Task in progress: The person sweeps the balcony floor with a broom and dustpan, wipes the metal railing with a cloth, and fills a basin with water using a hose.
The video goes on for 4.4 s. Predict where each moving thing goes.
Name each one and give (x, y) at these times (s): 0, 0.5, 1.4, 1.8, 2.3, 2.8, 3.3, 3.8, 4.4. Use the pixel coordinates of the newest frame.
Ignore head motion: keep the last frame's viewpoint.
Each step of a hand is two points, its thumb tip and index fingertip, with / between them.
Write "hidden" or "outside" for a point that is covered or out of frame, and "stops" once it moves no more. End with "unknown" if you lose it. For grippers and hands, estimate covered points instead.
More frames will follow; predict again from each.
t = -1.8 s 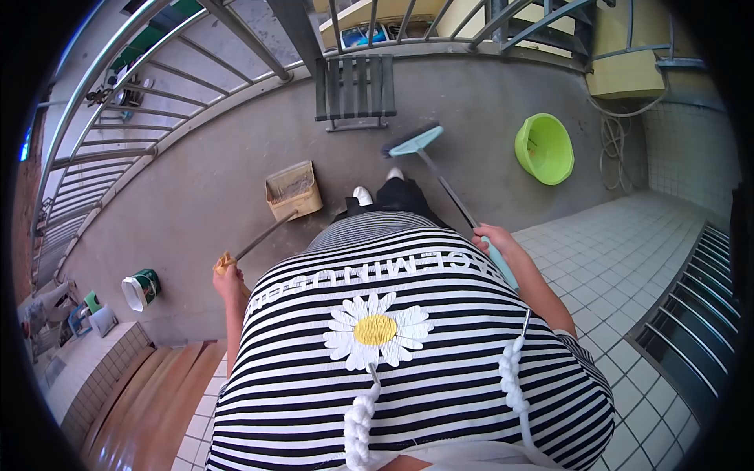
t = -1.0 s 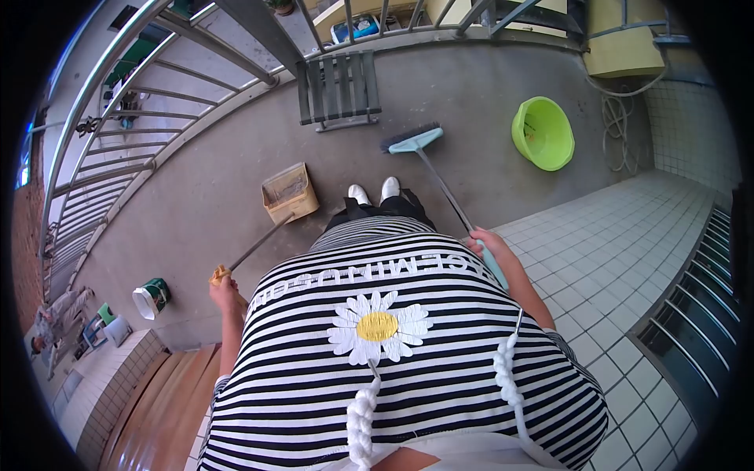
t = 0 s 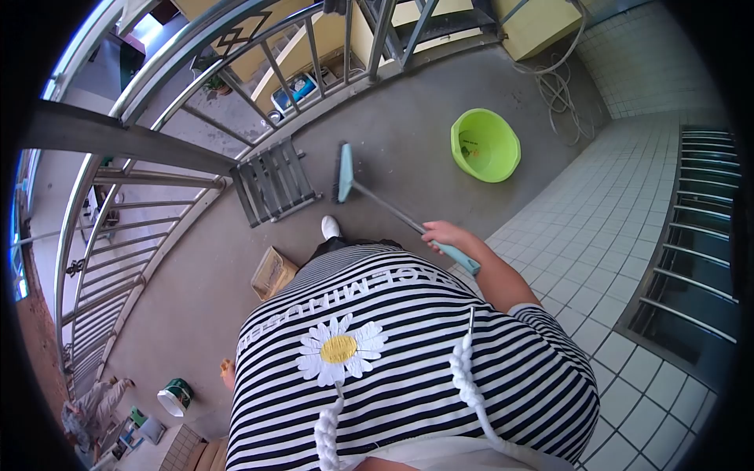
light blue broom: (346, 173) (449, 103) (505, 66) (500, 60) (540, 64) (575, 74) (571, 75) (531, 65) (571, 103)
beige long-handled dustpan: (273, 273) (314, 232) (428, 138) (446, 105) (458, 82) (423, 95) (416, 94) (418, 102) (468, 108)
left hand: (239, 356)/(234, 353) (306, 308)/(297, 305) (390, 210)/(376, 205) (406, 156)/(393, 150) (408, 97)/(395, 89) (359, 119)/(349, 111) (346, 122)/(344, 118) (357, 130)/(348, 122) (431, 137)/(415, 123)
right hand: (424, 234)/(424, 231) (495, 147)/(494, 146) (534, 105)/(533, 106) (538, 113)/(534, 113) (551, 116)/(549, 115) (582, 128)/(583, 128) (579, 130)/(580, 130) (551, 123)/(550, 124) (577, 148)/(576, 149)

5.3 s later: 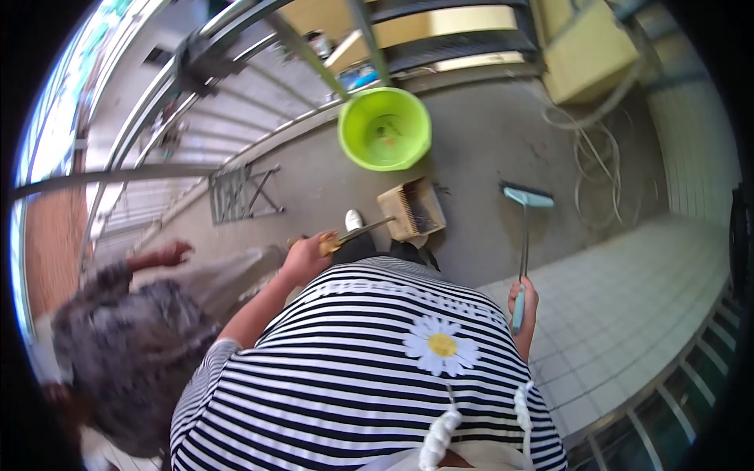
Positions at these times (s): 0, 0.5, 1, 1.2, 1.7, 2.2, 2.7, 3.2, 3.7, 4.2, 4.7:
light blue broom: (527, 197) (476, 240) (486, 239) (511, 234) (527, 242) (489, 205) (445, 194) (405, 192) (322, 245) (286, 294) (278, 328)
beige long-handled dustpan: (412, 210) (388, 216) (428, 192) (465, 173) (518, 172) (533, 163) (513, 162) (527, 100) (488, 197) (430, 259) (425, 317)
left hand: (328, 254)/(332, 229) (335, 268)/(337, 242) (332, 197)/(341, 177) (379, 145)/(393, 132) (492, 86)/(497, 89) (544, 96)/(546, 103) (541, 148)/(541, 158) (519, 165)/(504, 194) (562, 328)/(549, 339) (551, 263)/(557, 269) (506, 282)/(515, 287)
right hand: (523, 279)/(520, 279) (495, 290)/(493, 295) (457, 299)/(455, 304) (455, 299)/(453, 299) (441, 273)/(446, 274) (385, 185)/(393, 193) (334, 152)/(349, 166) (313, 168)/(313, 171) (241, 184)/(251, 199) (297, 262)/(297, 258) (260, 274)/(260, 273)

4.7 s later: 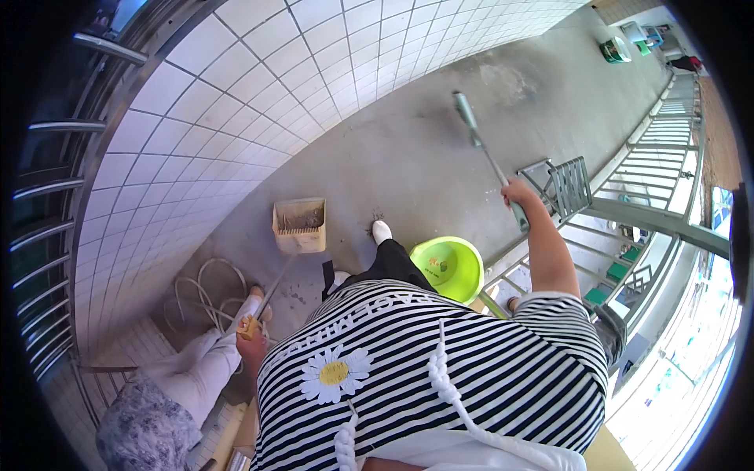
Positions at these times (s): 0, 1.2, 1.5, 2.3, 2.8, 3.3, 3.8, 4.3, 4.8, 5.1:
light blue broom: (468, 118) (345, 132) (404, 112) (267, 183) (211, 235) (218, 238) (305, 198) (486, 113) (375, 131) (346, 131)
beige long-handled dustpan: (299, 225) (272, 213) (259, 217) (204, 244) (195, 253) (190, 260) (217, 243) (315, 151) (336, 135) (306, 151)
left hand: (252, 321)/(243, 315) (214, 280)/(207, 270) (201, 276)/(196, 265) (166, 265)/(165, 256) (168, 270)/(165, 260) (162, 281)/(159, 270) (170, 277)/(170, 262) (224, 210)/(222, 195) (258, 164)/(257, 151) (228, 212)/(226, 198)
right hand: (501, 188)/(501, 189) (428, 184)/(422, 171) (464, 186)/(465, 175) (333, 253)/(333, 239) (277, 270)/(276, 263) (268, 274)/(273, 266) (376, 271)/(379, 267) (484, 162)/(487, 169) (428, 221)/(430, 208) (416, 266)/(417, 244)

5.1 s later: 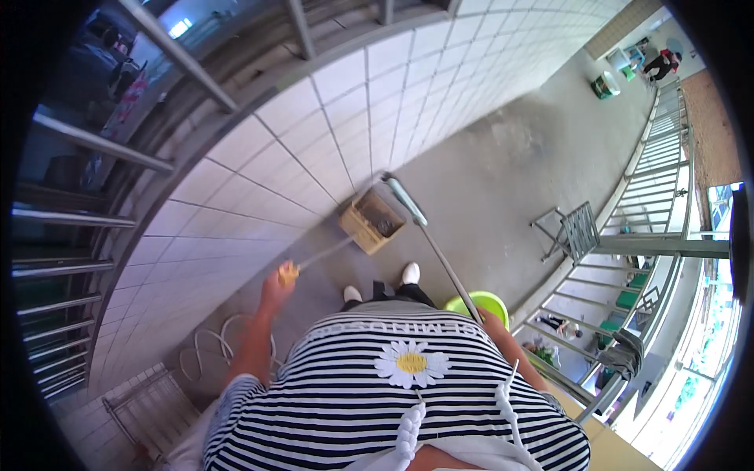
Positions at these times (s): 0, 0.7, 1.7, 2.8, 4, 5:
light blue broom: (406, 201) (432, 265) (595, 173) (643, 90) (631, 42) (618, 18)
beige long-handled dustpan: (372, 220) (341, 262) (560, 164) (648, 116) (615, 56) (600, 37)
left hand: (292, 278)/(288, 262) (282, 331)/(277, 316) (518, 144)/(513, 128) (637, 97)/(635, 94) (611, 45)/(607, 41) (593, 25)/(586, 21)
right hand: (477, 322)/(475, 303) (458, 298)/(460, 302) (587, 216)/(587, 218) (644, 88)/(641, 86) (625, 24)/(624, 28) (611, 2)/(608, 3)

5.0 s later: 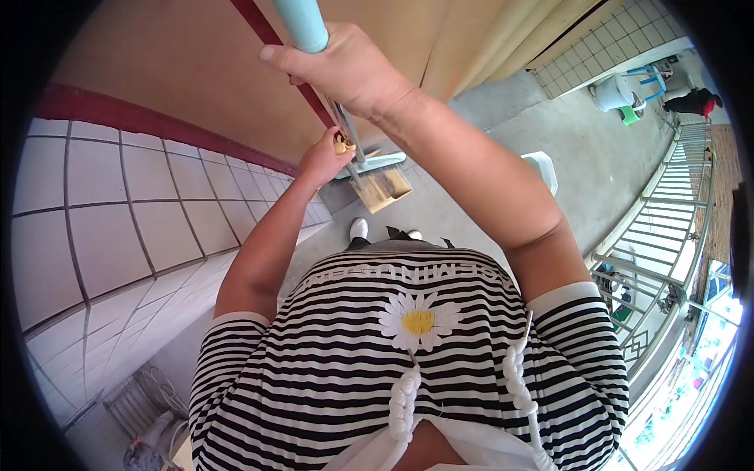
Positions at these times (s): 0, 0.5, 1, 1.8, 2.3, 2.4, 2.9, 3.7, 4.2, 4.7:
light blue broom: (370, 164) (357, 142) (340, 155) (316, 162) (324, 173) (326, 168) (228, 77) (381, 194) hidden hidden
beige long-handled dustpan: (382, 187) (371, 171) (368, 179) (361, 184) (364, 185) (363, 185) (360, 194) (402, 220) hidden hidden
left hand: (352, 150)/(338, 131) (346, 154)/(339, 138) (345, 161)/(348, 141) (348, 159)/(344, 140) (352, 158)/(352, 142) (353, 159)/(354, 143) (351, 154)/(349, 146) (342, 166)/(334, 151) (493, 278)/(509, 271) (380, 428)/(397, 447)
right hand: (270, 61)/(288, 66) (276, 55)/(297, 61) (258, 64)/(279, 74) (231, 92)/(256, 88) (234, 91)/(257, 90) (238, 90)/(256, 89) (222, 117)/(239, 94) (477, 320)/(476, 317) (480, 392)/(478, 375) outside/(415, 459)

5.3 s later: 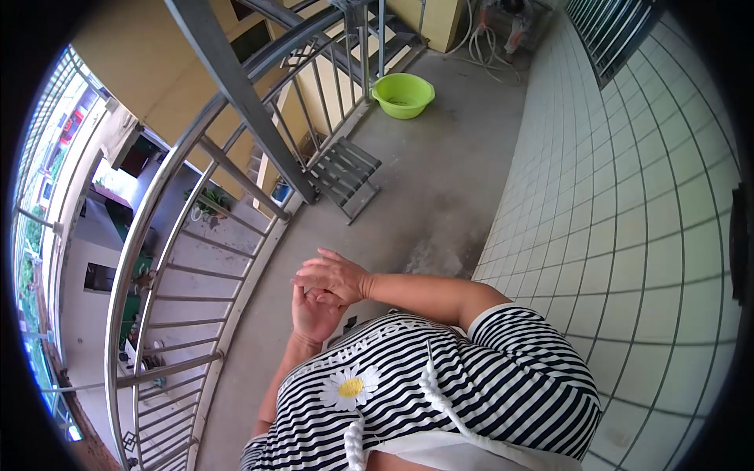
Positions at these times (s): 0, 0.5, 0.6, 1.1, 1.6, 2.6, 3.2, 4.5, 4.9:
gray folding stool: (345, 172) (345, 172) (345, 172) (345, 172) (345, 163) (395, 122) (385, 101) hidden hidden
left hand: (296, 274)/(330, 261) (288, 159)/(292, 160) (287, 142)/(280, 133) (281, 22)/(269, 17) (266, 42)/(268, 27) (293, 24)/(279, 22) (297, 30)/(283, 23) (300, 27)/(280, 28) (293, 31)/(280, 25)
right hand: (318, 296)/(298, 279) (419, 168)/(422, 169) (432, 156)/(433, 160) (386, 155)/(390, 161) (373, 161)/(376, 167) (395, 138)/(396, 135) (381, 116)/(384, 116) (356, 99)/(355, 98) (364, 84)/(361, 80)

